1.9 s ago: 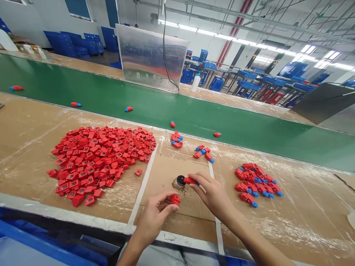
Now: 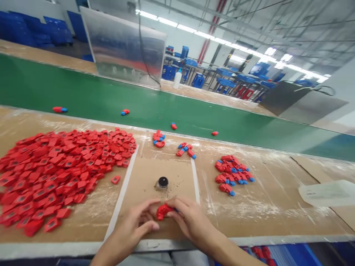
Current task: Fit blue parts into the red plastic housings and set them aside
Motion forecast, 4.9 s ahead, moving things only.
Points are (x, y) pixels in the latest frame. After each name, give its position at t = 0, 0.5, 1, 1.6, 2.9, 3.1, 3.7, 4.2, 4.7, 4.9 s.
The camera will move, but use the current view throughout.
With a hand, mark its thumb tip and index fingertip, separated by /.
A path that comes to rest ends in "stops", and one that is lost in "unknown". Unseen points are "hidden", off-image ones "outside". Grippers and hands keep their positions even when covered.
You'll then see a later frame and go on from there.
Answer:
red plastic housing: (115, 180) (116, 183) (116, 187) (142, 196) (157, 205) (157, 205) (156, 211) (170, 198) hidden hidden
red part with blue tip: (215, 133) (215, 133) (224, 131) (188, 184) (170, 184) (167, 196) (163, 209) (177, 194) hidden hidden
red part with blue tip: (174, 126) (174, 126) (174, 126) (174, 126) (174, 126) (174, 126) (174, 126) (174, 126) (174, 126) (216, 126)
right hand: (172, 209)/(166, 206) (233, 147)/(231, 147) (219, 130)/(221, 132) (188, 188)/(183, 182) (172, 188)/(168, 184) (170, 199)/(164, 193) (165, 211)/(158, 212) (182, 194)/(176, 190) (222, 139)/(222, 137) (212, 131)/(216, 130)

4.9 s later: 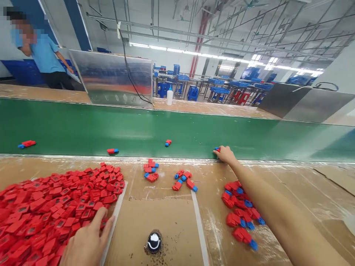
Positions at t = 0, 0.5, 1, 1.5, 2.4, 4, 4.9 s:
red plastic housing: (104, 220) (106, 254) outside outside outside hidden hidden
red part with blue tip: (217, 150) (208, 173) (189, 224) (171, 243) outside hidden hidden
red plastic housing: hidden hidden hidden hidden hidden (88, 243) outside
red part with blue tip: (168, 143) (168, 143) (168, 143) (168, 143) (168, 143) (208, 152) (169, 251)
left hand: (108, 215)/(106, 217) (107, 254)/(116, 240) outside outside outside (90, 245)/(93, 234) outside
right hand: (215, 149)/(219, 148) (214, 195)/(213, 202) (188, 238)/(182, 226) (166, 258)/(162, 252) outside (208, 150)/(207, 148) (170, 258)/(165, 246)

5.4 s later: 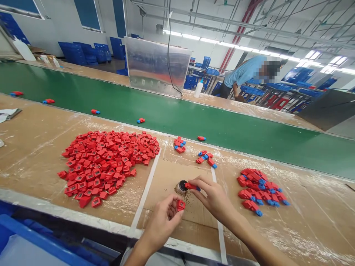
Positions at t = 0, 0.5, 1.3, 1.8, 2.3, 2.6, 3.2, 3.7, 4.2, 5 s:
red part with blue tip: (191, 186) (192, 184) (181, 206) hidden hidden hidden hidden hidden hidden hidden
red plastic housing: hidden hidden hidden hidden (131, 173) (139, 182) (158, 195) (166, 202) (178, 209) (179, 207)
red part with blue tip: (201, 138) (201, 138) (201, 138) (201, 138) (222, 135) (221, 139) (200, 187) (193, 187) (191, 186) (185, 206)
left hand: (183, 211)/(184, 204) (184, 212)/(183, 205) (180, 216)/(184, 216) (141, 174)/(137, 170) (136, 170)/(133, 173) (143, 181)/(144, 181) (162, 194)/(163, 191) (171, 203)/(174, 201) (183, 213)/(183, 210) (183, 214)/(186, 209)
right hand: (192, 187)/(187, 185) (194, 186)/(191, 182) (187, 213)/(181, 214) (260, 175)/(257, 173) (223, 142)/(221, 140) (223, 144)/(221, 142) (201, 189)/(196, 182) (194, 187)/(190, 184) (194, 186)/(188, 184) (188, 209)/(182, 202)

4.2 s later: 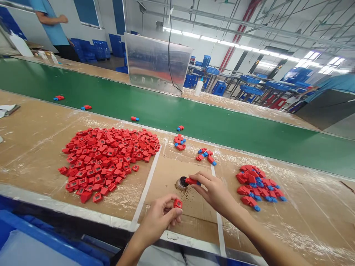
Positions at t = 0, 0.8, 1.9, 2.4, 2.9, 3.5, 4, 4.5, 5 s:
red part with blue tip: (192, 181) (186, 200) hidden hidden hidden hidden hidden hidden hidden
red plastic housing: (135, 168) (135, 168) (135, 168) (143, 172) (149, 190) (167, 200) (164, 194) (172, 198) (176, 200)
red part with blue tip: (180, 128) (180, 128) (180, 128) (180, 128) (207, 118) (205, 177) (195, 180) (193, 181) (192, 180)
right hand: (194, 182)/(189, 180) (188, 203)/(182, 198) (264, 168)/(259, 166) (223, 138)/(220, 132) (208, 136)/(207, 135) (203, 181)/(198, 175) (194, 183)/(189, 178) (194, 183)/(190, 180) (195, 185)/(190, 181)

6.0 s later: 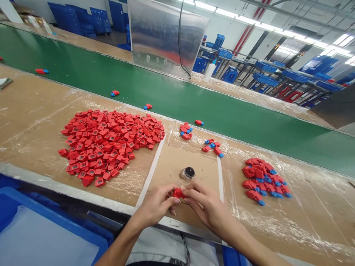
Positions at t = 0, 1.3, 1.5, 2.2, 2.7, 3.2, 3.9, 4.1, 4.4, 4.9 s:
red plastic housing: hidden (148, 150) (151, 159) (172, 182) (183, 193) (183, 191) (183, 191) (184, 192) (183, 192) (182, 196)
red part with blue tip: (199, 123) (199, 123) (227, 105) (216, 166) (204, 173) (200, 173) (195, 185) (193, 188) (191, 190) (188, 197)
left hand: (181, 199)/(183, 201) (152, 151)/(150, 150) (155, 161)/(154, 160) (177, 187)/(175, 174) (187, 201)/(189, 184) (186, 199)/(186, 187) (187, 199)/(187, 190) (188, 199)/(188, 188) (188, 200)/(190, 189) (183, 203)/(190, 198)
right hand: (187, 197)/(180, 199) (230, 130)/(228, 127) (211, 126)/(210, 123) (211, 169)/(202, 162) (201, 175)/(196, 170) (199, 175)/(193, 170) (199, 188)/(193, 180) (196, 193)/(189, 185) (195, 194)/(187, 188) (192, 199)/(186, 202)

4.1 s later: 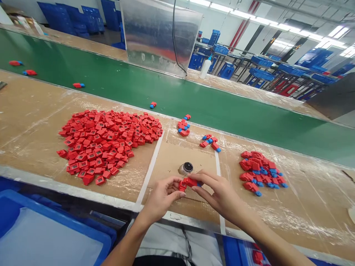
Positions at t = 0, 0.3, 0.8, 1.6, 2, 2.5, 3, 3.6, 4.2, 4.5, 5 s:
red part with blue tip: (191, 182) (189, 184) (187, 190) hidden hidden hidden hidden hidden hidden hidden hidden
red plastic housing: hidden hidden hidden hidden hidden (147, 131) (155, 143) (167, 171) (168, 177) (171, 178) (174, 176)
red part with blue tip: (187, 117) (187, 117) (187, 117) (187, 117) (187, 117) (218, 130) (252, 146) (211, 162) (199, 164) (199, 163) (204, 159)
left hand: (187, 193)/(187, 183) (187, 194)/(188, 184) (182, 197)/(189, 192) (149, 137)/(143, 141) (148, 136)/(142, 138) (150, 129)/(149, 130) (156, 146)/(157, 146) (170, 173)/(173, 172) (172, 179)/(175, 173) (174, 179)/(174, 176) (178, 181)/(176, 177)
right hand: (194, 186)/(187, 179) (193, 188)/(186, 182) (191, 193)/(185, 196) (270, 152)/(265, 148) (239, 128)/(235, 126) (213, 121)/(212, 119) (229, 155)/(226, 151) (203, 169)/(198, 162) (197, 171)/(193, 166) (196, 169)/(193, 165) (200, 165)/(197, 161)

